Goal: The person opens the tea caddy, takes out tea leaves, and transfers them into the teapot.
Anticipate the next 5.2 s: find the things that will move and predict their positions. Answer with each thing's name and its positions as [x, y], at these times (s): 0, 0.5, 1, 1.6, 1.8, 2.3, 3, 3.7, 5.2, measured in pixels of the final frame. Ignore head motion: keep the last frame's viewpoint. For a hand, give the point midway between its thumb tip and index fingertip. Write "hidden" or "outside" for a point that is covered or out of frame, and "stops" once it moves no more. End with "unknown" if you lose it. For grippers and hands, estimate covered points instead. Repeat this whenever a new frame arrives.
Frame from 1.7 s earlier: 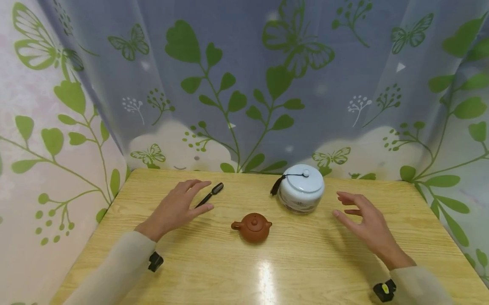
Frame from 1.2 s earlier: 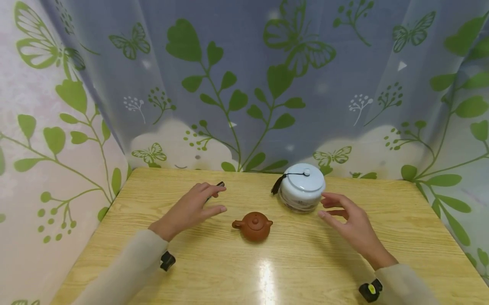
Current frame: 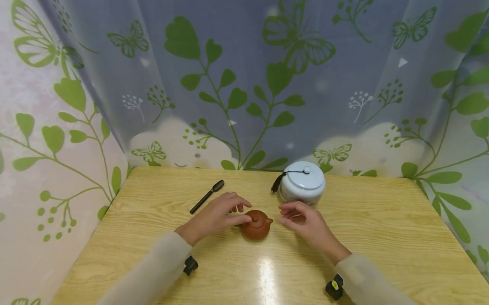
small brown clay teapot lid: [256, 219] [257, 220] [257, 221] [257, 220] [256, 224] [259, 243] [259, 264] stops
left hand: [250, 210] [255, 216] [257, 217] [257, 216] [256, 220] [259, 240] [260, 258] [260, 259] [268, 228]
right hand: [278, 211] [268, 216] [266, 217] [267, 217] [266, 217] [266, 217] [266, 217] [266, 217] [310, 195]

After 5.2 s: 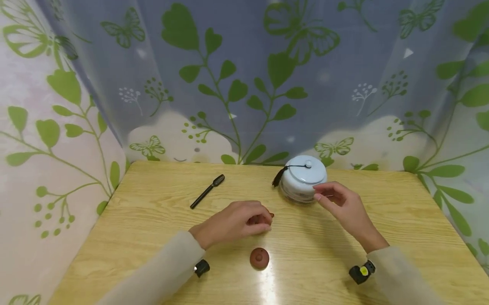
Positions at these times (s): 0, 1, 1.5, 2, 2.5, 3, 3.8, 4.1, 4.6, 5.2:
left hand: [269, 224] [283, 180] [293, 169] [302, 163] [308, 164] stops
right hand: [312, 190] [323, 170] [315, 168] [310, 170] stops

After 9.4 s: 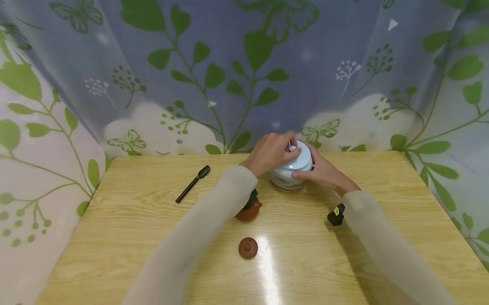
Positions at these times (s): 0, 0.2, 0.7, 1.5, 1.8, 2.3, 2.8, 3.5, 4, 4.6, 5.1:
pale blue caddy lid with tassel: [295, 154] [294, 155] [294, 155] [297, 151] [296, 153] [299, 158] [305, 180] [308, 217] [308, 231] [305, 234] [305, 234]
left hand: [294, 150] [295, 152] [294, 153] [296, 149] [295, 150] [298, 154] [303, 176] [306, 212] [307, 226] stops

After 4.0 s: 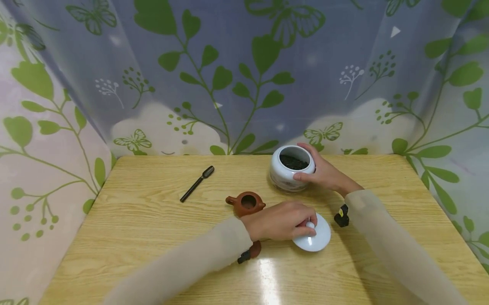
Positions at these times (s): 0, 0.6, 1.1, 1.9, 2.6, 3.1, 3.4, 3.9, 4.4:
left hand: [310, 226] [308, 230] [308, 229] [279, 199] [224, 180] [200, 183] [196, 188] [194, 192] [191, 182]

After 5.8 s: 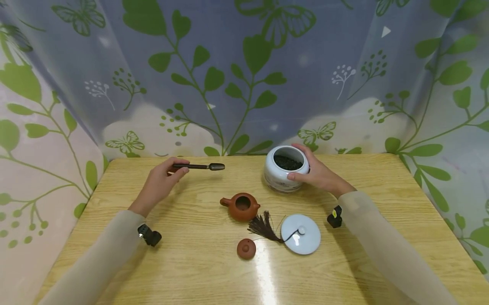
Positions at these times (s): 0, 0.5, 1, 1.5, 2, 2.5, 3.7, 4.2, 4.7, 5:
dark long-handled tea scoop: [199, 167] [229, 149] [255, 146] [268, 145] [272, 148] [275, 150] [275, 155] [271, 155] [267, 150] [263, 149]
left hand: [192, 165] [219, 148] [244, 144] [258, 143] [265, 144] [270, 147] [275, 156] [265, 151] [257, 147] [252, 146]

